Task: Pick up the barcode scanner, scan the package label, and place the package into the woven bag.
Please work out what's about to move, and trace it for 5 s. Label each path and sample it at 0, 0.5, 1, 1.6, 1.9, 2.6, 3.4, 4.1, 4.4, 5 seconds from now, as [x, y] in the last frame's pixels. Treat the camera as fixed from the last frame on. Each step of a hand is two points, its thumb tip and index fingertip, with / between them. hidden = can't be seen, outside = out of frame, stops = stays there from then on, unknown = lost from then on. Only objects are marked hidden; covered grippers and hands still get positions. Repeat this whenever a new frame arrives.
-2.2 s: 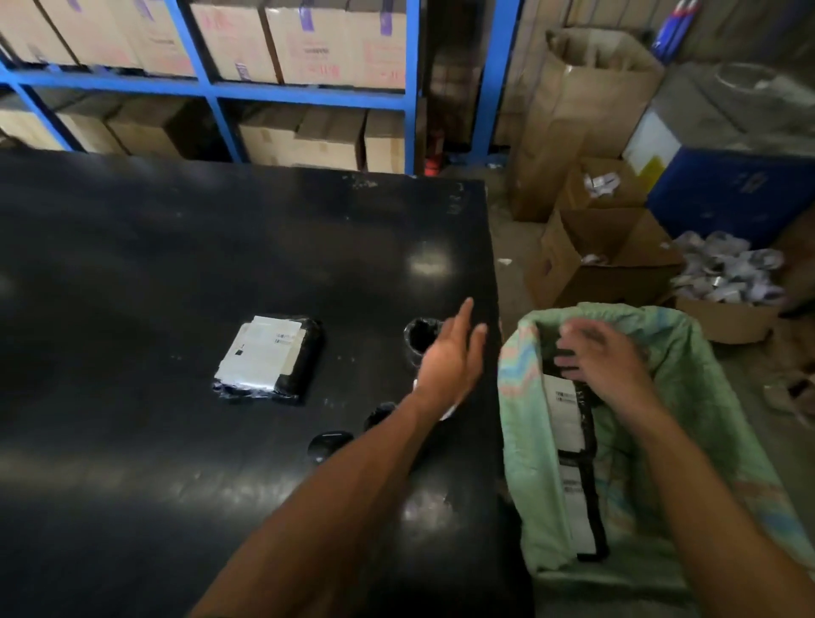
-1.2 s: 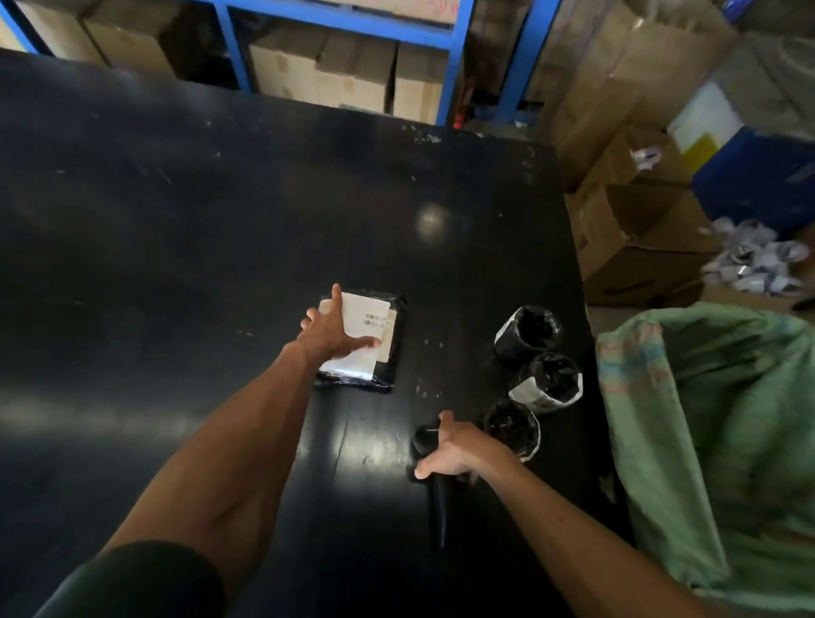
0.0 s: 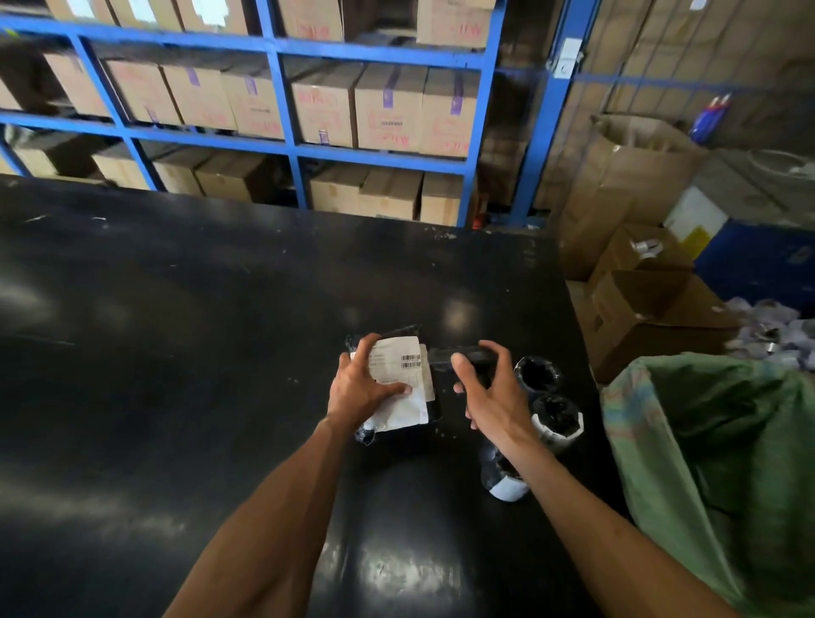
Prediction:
black handheld barcode scanner: [463, 362] [472, 371] [481, 500] [488, 556] [485, 538] stops
flat black package with white label: [395, 382] [404, 392] [374, 407] [430, 407] [563, 379] [741, 516] [708, 554] [716, 562] [723, 561] [723, 561]
left hand: [411, 389]/[381, 338] [418, 396]/[388, 342] [390, 403]/[348, 364] [436, 402]/[386, 367] [537, 367]/[501, 339] [707, 418]/[658, 383] [690, 411]/[649, 378] [696, 421]/[661, 381] [655, 414]/[617, 384] [534, 490]/[549, 465]
right hand: [457, 355]/[477, 342] [464, 364]/[485, 350] [451, 468]/[475, 453] [478, 527]/[495, 494] [629, 382]/[632, 385] [727, 490]/[731, 483] [667, 544]/[677, 490] [676, 519]/[679, 487] [713, 444]/[706, 428] [505, 551]/[508, 491]

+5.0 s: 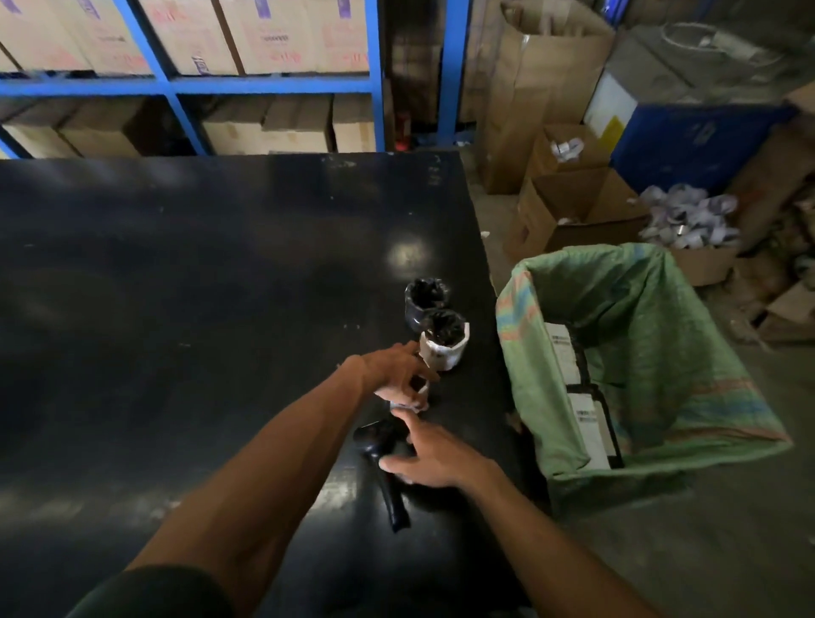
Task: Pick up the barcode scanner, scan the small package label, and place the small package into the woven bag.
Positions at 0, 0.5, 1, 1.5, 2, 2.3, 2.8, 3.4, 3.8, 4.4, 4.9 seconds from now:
black handheld barcode scanner: [383, 464] [380, 454] [355, 341] [342, 324] [401, 385] [442, 431] [445, 437] stops
small black roll package with white label: [407, 386] [371, 368] [294, 320] [295, 320] [299, 321] [314, 324] [491, 279] [634, 320] [593, 339] [576, 337] [586, 345]
left hand: [420, 402]/[437, 376] [358, 393]/[369, 345] [302, 345]/[285, 305] [302, 345]/[284, 301] [305, 346]/[287, 303] [320, 349]/[302, 305] [499, 310]/[472, 264] [569, 274]/[535, 247] [548, 264]/[519, 252] [544, 266]/[523, 257] [553, 260]/[527, 254]
right hand: [382, 462]/[394, 408] [358, 447]/[368, 413] [332, 306]/[338, 304] [328, 305]/[332, 299] [377, 384]/[394, 357] [425, 429]/[450, 404] [514, 304]/[527, 303] [624, 315]/[649, 322] [582, 340]/[608, 334] [567, 342]/[588, 336] [599, 328]/[604, 318]

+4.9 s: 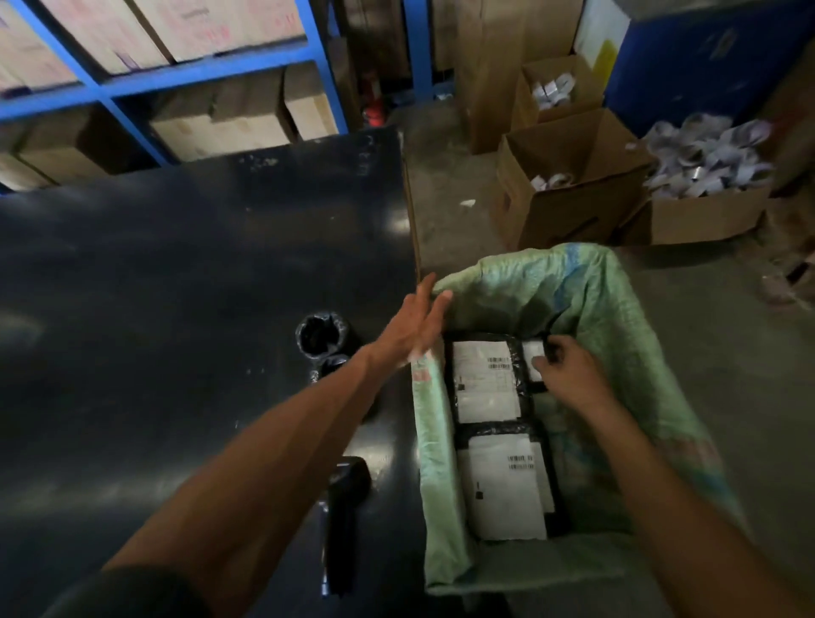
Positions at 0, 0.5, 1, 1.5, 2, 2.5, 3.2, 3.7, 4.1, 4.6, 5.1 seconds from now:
black handheld barcode scanner: [341, 512] [341, 512] [336, 510] [248, 441] [156, 411] [184, 412] [346, 478] [343, 448] stops
small black roll package with white label: [330, 370] [337, 403] [319, 408] [203, 382] [160, 381] [161, 384] [217, 423] [402, 371] [561, 375] [544, 397] [542, 391]
left hand: [451, 290]/[434, 277] [329, 422]/[377, 375] [292, 430]/[327, 371] [191, 408]/[191, 360] [157, 411]/[141, 363] [159, 412]/[143, 363] [220, 450]/[204, 397] [413, 428]/[383, 355] [472, 339]/[428, 301] [452, 327]/[423, 290] [447, 326]/[420, 286]
right hand: [533, 358]/[546, 341] [363, 450]/[372, 416] [294, 509]/[341, 459] [215, 415]/[225, 406] [103, 417]/[137, 390] [125, 448]/[163, 389] [316, 482]/[360, 447] [419, 362]/[452, 352] [546, 384]/[586, 341] [535, 417]/[551, 383] [529, 411]/[549, 381]

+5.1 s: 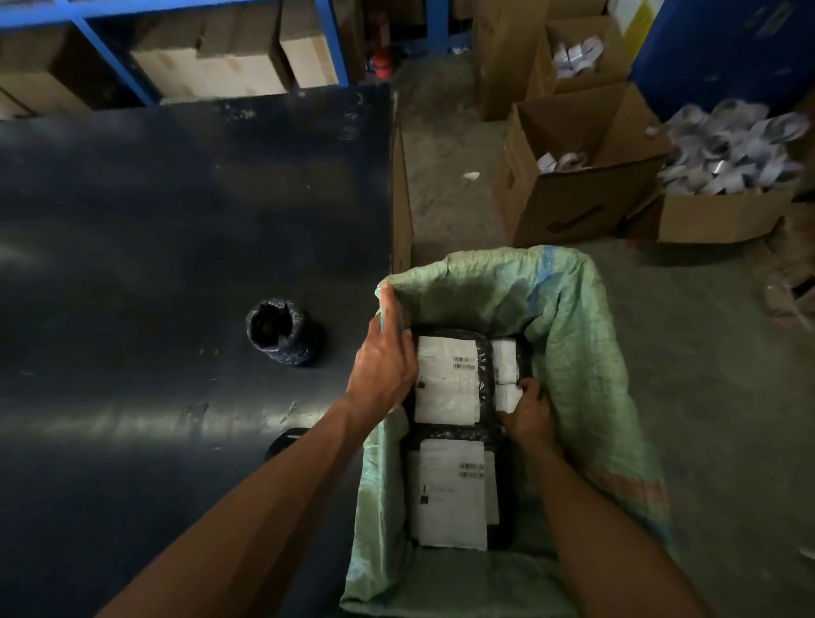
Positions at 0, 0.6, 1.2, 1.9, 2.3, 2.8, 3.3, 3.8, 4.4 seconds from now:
black handheld barcode scanner: [285, 442] [285, 442] [287, 490] [289, 443] [229, 400] [138, 413] [127, 431] [102, 437] [301, 471]
small black roll package with white label: [511, 399] [515, 415] stops
small black roll package with white label: [281, 330] [281, 330] [281, 330] [210, 333] [151, 335] [136, 367] [119, 370] [121, 370] [162, 417]
left hand: [408, 331]/[383, 284] [384, 342]/[366, 295] [245, 364]/[292, 311] [209, 327]/[206, 290] [131, 303]/[145, 290] [117, 402]/[150, 317] [103, 396]/[125, 312] [103, 392]/[127, 308] [151, 443]/[165, 375]
right hand: [495, 418]/[520, 388] [473, 364]/[483, 342] [247, 465]/[305, 426] [256, 438]/[275, 404] [177, 407]/[187, 359] [59, 462]/[72, 398] [61, 489]/[50, 423] [37, 500]/[12, 437] [244, 469]/[299, 436]

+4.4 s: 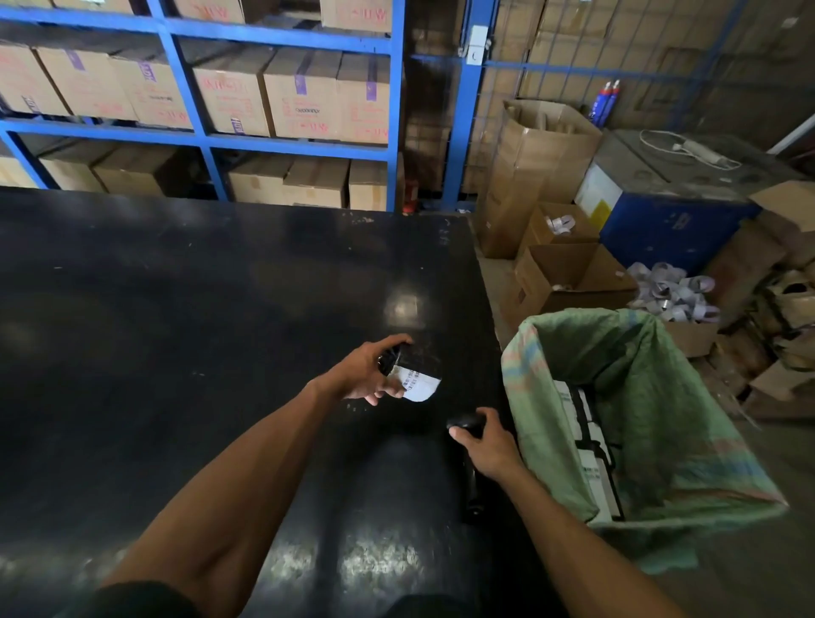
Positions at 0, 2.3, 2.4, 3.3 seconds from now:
black handheld barcode scanner: [470, 449] [458, 430] [458, 430] [463, 464]
small black roll package with white label: [414, 372] [611, 492] [615, 482] [608, 462]
right hand: [450, 428]/[476, 414] [595, 463]/[603, 469] [597, 440]/[604, 446] [451, 454]/[472, 421]

